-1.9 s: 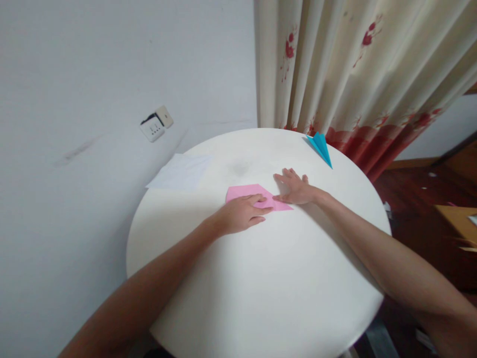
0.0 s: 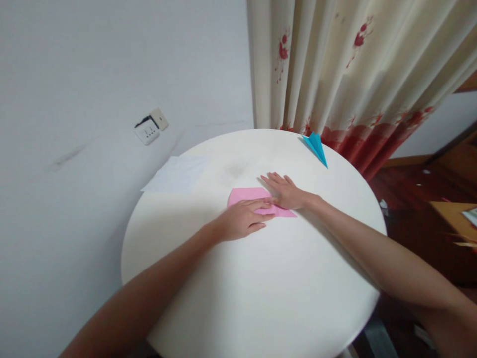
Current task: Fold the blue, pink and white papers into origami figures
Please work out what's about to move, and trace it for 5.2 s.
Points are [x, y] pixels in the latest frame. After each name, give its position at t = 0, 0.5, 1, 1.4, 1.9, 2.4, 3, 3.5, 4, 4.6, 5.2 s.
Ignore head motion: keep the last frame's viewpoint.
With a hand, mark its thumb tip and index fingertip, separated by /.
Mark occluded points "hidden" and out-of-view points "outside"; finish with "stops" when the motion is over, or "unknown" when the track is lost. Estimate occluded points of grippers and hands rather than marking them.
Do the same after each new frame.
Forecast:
pink origami paper: [259, 200] [259, 199] [257, 193] [255, 194] [256, 196] [258, 191] [253, 187] [255, 185] [258, 189] [249, 195] [253, 211]
left hand: [265, 226]/[276, 218] [264, 225]/[276, 217] [264, 221]/[271, 204] [267, 228]/[271, 205] [268, 235]/[275, 208] [264, 217]/[274, 200] [237, 182]/[235, 170] [244, 186]/[244, 176] [248, 190]/[249, 192] [255, 191]/[250, 197] [260, 202]/[250, 210]
right hand: [263, 200]/[260, 176] [262, 186]/[269, 169] [271, 186]/[267, 184] [272, 189]/[266, 188] [269, 191]/[264, 184] [267, 185]/[268, 192] [266, 179]/[269, 187] [268, 175]/[268, 182] [265, 176]/[264, 182] [256, 179]/[258, 186] [251, 190]/[251, 195]

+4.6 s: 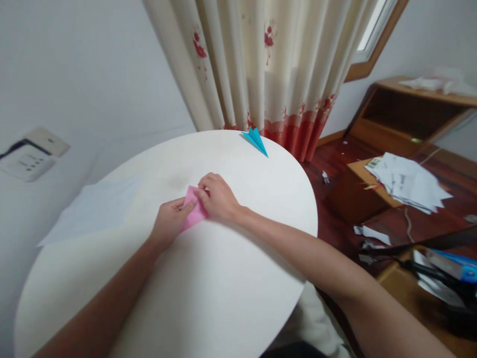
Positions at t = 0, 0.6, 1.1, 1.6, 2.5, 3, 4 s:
pink origami paper: [194, 208] [203, 222] [217, 204] [207, 228] [193, 212] [207, 227] [221, 213]
left hand: [199, 201]/[198, 209] [207, 211]/[200, 222] [201, 210]/[206, 223] [201, 221]/[195, 227] [189, 205]/[190, 215] [207, 215]/[200, 228] [208, 220]/[209, 201]
right hand: [197, 189]/[200, 195] [194, 202]/[196, 207] [211, 184]/[215, 188] [193, 205]/[204, 210] [226, 190]/[238, 196] [186, 208]/[196, 211] [211, 197]/[220, 201]

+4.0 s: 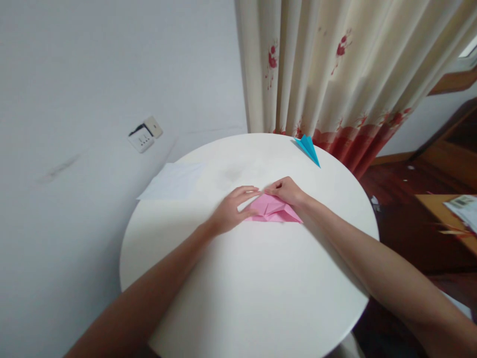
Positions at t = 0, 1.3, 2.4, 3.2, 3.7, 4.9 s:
pink origami paper: [270, 209] [253, 188] [248, 198] [253, 190] [250, 197] [249, 202]
left hand: [259, 211]/[261, 194] [245, 190]/[251, 193] [239, 195]/[242, 180] [246, 193]/[246, 185] [248, 194]/[241, 180] [245, 193]/[246, 190]
right hand: [263, 191]/[269, 197] [245, 192]/[247, 194] [263, 194]/[252, 189] [270, 187]/[257, 181] [259, 191]/[257, 175] [257, 191]/[255, 193]

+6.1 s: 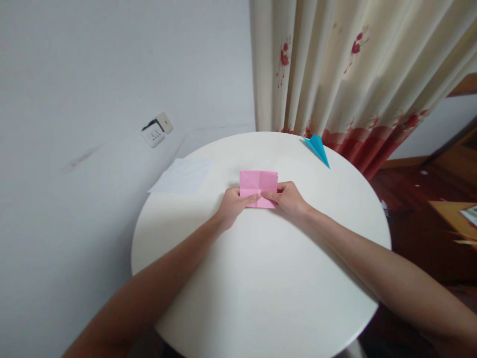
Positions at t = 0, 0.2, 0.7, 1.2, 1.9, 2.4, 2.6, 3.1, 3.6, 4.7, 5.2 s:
pink origami paper: [259, 188] [259, 188] [259, 185] [260, 180] [260, 178] [262, 184] [262, 184] [262, 186] [260, 188] stops
left hand: [263, 195]/[260, 193] [265, 200]/[262, 194] [254, 186]/[253, 186] [248, 182]/[250, 180] [251, 188]/[250, 175] [248, 183]/[252, 180] [249, 185]/[254, 183] [250, 183]/[251, 187] [249, 183]/[250, 181] [257, 190]/[254, 181] [254, 185]/[252, 187]
right hand: [259, 194]/[266, 199] [264, 185]/[275, 198] [267, 186]/[267, 187] [278, 178]/[273, 172] [277, 184]/[269, 171] [276, 177]/[279, 188] [275, 175]/[280, 187] [275, 176]/[278, 187] [273, 183]/[269, 179] [265, 191]/[264, 181] [273, 179]/[269, 179]

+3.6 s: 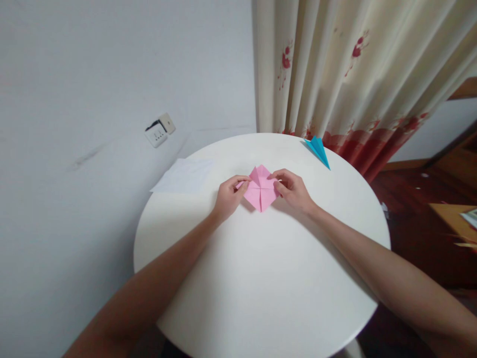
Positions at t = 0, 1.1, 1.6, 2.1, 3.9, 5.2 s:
pink origami paper: [261, 188] [262, 187] [263, 191] [265, 190] [259, 204] [255, 198]
left hand: [250, 183]/[251, 182] [257, 190]/[255, 181] [254, 185]/[253, 187] [252, 186]/[250, 187] unknown
right hand: [273, 183]/[269, 179] [265, 192]/[264, 182] [274, 179]/[270, 180] [280, 171]/[267, 179] [261, 200]/[260, 173] [259, 196]/[270, 211]

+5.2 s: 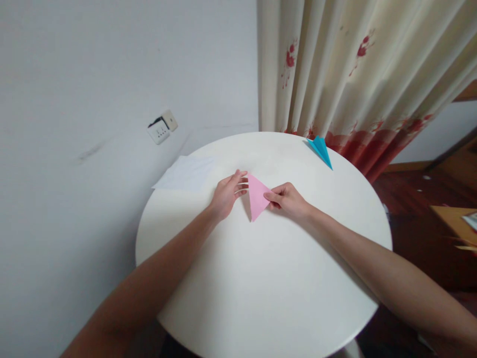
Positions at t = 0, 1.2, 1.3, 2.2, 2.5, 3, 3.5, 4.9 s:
pink origami paper: [258, 196] [261, 184] [262, 183] [273, 175] [267, 180] [259, 199] [261, 197] [263, 189]
left hand: [244, 173]/[251, 179] [264, 191]/[263, 199] [264, 191]/[263, 199] [257, 183]/[260, 192] [267, 192]/[263, 202] [263, 188]/[263, 197] [249, 176]/[254, 182] [264, 191]/[265, 198]
right hand: [263, 194]/[273, 209] [266, 189]/[274, 202] [268, 187]/[275, 200] [279, 178]/[284, 190] [272, 183]/[278, 197] [265, 194]/[277, 206] [267, 193]/[278, 205] [267, 185]/[273, 185]

